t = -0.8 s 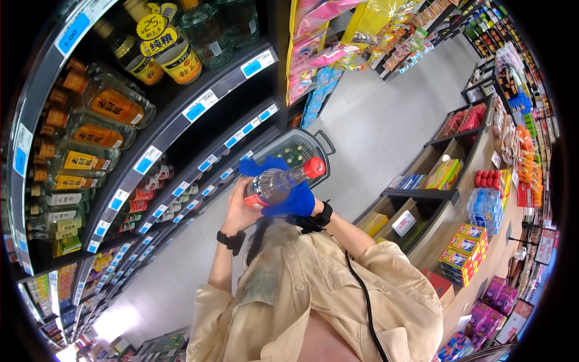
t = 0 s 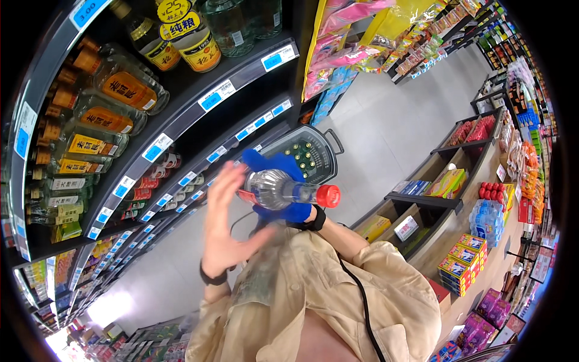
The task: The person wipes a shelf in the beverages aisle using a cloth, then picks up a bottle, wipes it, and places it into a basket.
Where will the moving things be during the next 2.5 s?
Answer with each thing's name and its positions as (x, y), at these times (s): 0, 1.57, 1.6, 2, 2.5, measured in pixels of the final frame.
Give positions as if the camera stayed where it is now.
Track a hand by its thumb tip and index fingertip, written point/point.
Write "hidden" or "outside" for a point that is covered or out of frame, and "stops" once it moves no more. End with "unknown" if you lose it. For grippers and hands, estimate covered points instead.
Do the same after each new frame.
clear bottle with red cap: (280, 190) (265, 170) (262, 167) (248, 126) (248, 105)
blue cloth: (279, 177) (313, 177) (315, 177) (353, 190) (355, 196)
left hand: (268, 226)/(243, 174) (272, 174)/(269, 187) (270, 171)/(267, 184) (253, 126)/(253, 136) (250, 99)/(249, 110)
right hand: (259, 209)/(258, 174) (295, 185)/(295, 175) (298, 186)/(296, 175) (333, 184)/(339, 174) (363, 183)/(358, 174)

